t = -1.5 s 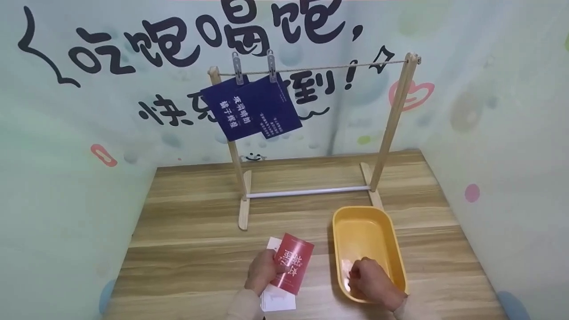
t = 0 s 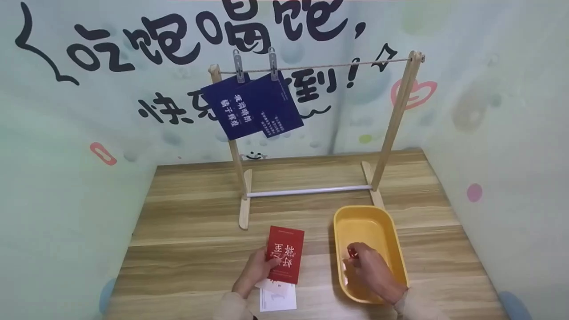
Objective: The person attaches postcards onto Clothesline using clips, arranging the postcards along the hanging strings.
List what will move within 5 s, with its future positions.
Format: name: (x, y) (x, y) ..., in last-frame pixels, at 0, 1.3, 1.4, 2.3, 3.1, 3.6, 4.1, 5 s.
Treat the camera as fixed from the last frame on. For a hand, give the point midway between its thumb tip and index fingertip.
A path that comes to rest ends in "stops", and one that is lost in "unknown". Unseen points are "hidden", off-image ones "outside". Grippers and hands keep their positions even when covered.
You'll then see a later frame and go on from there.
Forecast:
red postcard: (284, 255) (290, 227) (290, 224) (296, 203) (298, 186) (301, 179) (299, 166) (303, 142)
red clip: (353, 254) (354, 220) (354, 216) (349, 190) (347, 168) (342, 158) (339, 148) (332, 131)
left hand: (278, 248) (284, 223) (284, 220) (288, 199) (291, 184) (293, 175) (292, 164) (295, 143)
right hand: (346, 251) (351, 214) (350, 211) (347, 184) (344, 163) (340, 152) (337, 141) (329, 123)

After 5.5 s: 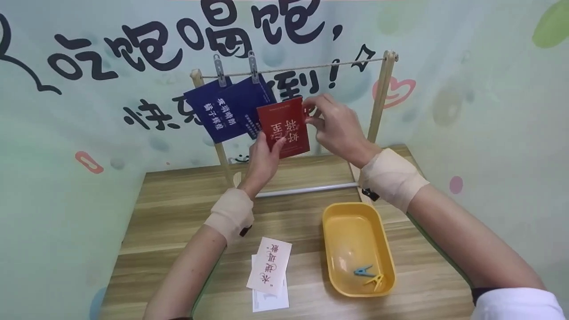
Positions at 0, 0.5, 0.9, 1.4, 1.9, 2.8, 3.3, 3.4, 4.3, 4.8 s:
red postcard: (284, 128) (279, 114) (279, 110) (277, 105) (274, 106) (278, 111) stops
red clip: (307, 111) (300, 82) (290, 72) (289, 61) (289, 62) stops
left hand: (277, 129) (274, 114) (273, 110) (270, 107) (267, 107) (272, 115) (270, 122) (270, 122) (258, 121) (265, 139)
right hand: (303, 106) (297, 77) (287, 65) (285, 46) (286, 42) (285, 53) (291, 49) (294, 49) (308, 94) (314, 121)

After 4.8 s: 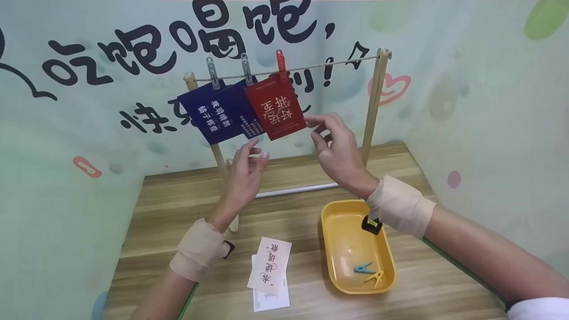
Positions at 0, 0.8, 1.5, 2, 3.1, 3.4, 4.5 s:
left hand: (260, 139) (277, 170) (296, 197) (296, 216) (282, 236) (279, 242) (271, 253)
right hand: (308, 120) (317, 152) (315, 184) (315, 210) (333, 233) (337, 236) (355, 252)

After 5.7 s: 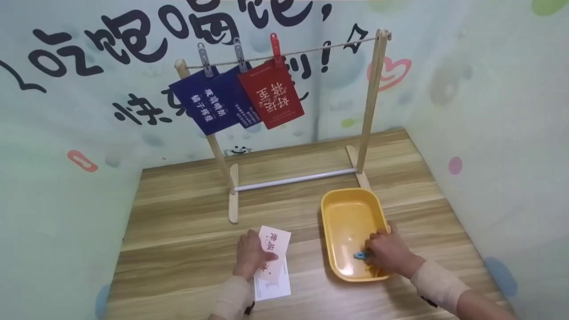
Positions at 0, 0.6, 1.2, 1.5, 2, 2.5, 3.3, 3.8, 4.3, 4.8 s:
pale pink postcard: (269, 253) (268, 252) (272, 245) (274, 240) (278, 234) (281, 230) (280, 222) (280, 219) (280, 232) (279, 240)
light blue clip: (362, 256) (358, 243) (360, 235) (359, 232) (358, 227) (356, 226) (355, 227) (355, 231) stops
left hand: (266, 243) (262, 237) (260, 228) (261, 224) (267, 219) (272, 219) (271, 212) (272, 221) (270, 223) (263, 218)
right hand: (366, 250) (362, 238) (365, 228) (363, 225) (360, 220) (356, 219) (358, 220) (356, 224) stops

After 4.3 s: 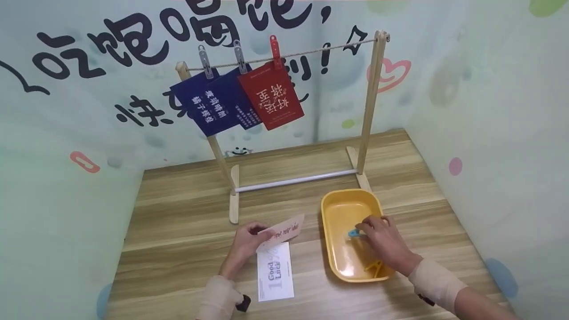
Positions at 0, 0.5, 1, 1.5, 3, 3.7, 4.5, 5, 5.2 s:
pale pink postcard: (280, 233) (279, 240) (282, 253) (285, 245) (287, 173) (293, 127) (296, 95) (299, 91) (301, 89)
light blue clip: (355, 233) (355, 234) (357, 232) (357, 228) (342, 153) (333, 112) (315, 54) (315, 44) (317, 49)
left hand: (270, 224) (263, 219) (267, 224) (270, 231) (279, 155) (286, 108) (292, 74) (293, 69) (293, 67)
right hand: (356, 226) (358, 227) (358, 225) (359, 221) (340, 143) (336, 103) (327, 40) (325, 27) (323, 28)

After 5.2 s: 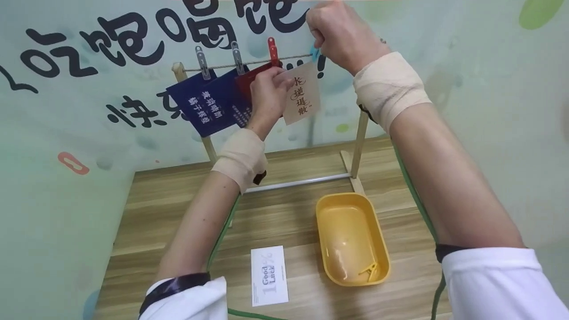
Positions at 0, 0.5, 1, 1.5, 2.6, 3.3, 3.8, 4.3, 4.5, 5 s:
light blue clip: (316, 53) (308, 62) (308, 63) hidden (308, 52) stops
left hand: (291, 70) (287, 75) (281, 83) (274, 98) (273, 140) (259, 177) (250, 204) (243, 230) (241, 239) (245, 255)
right hand: (321, 33) (310, 41) (308, 47) (303, 46) (319, 103) (324, 166) (328, 197) (346, 215) (354, 220) (363, 239)

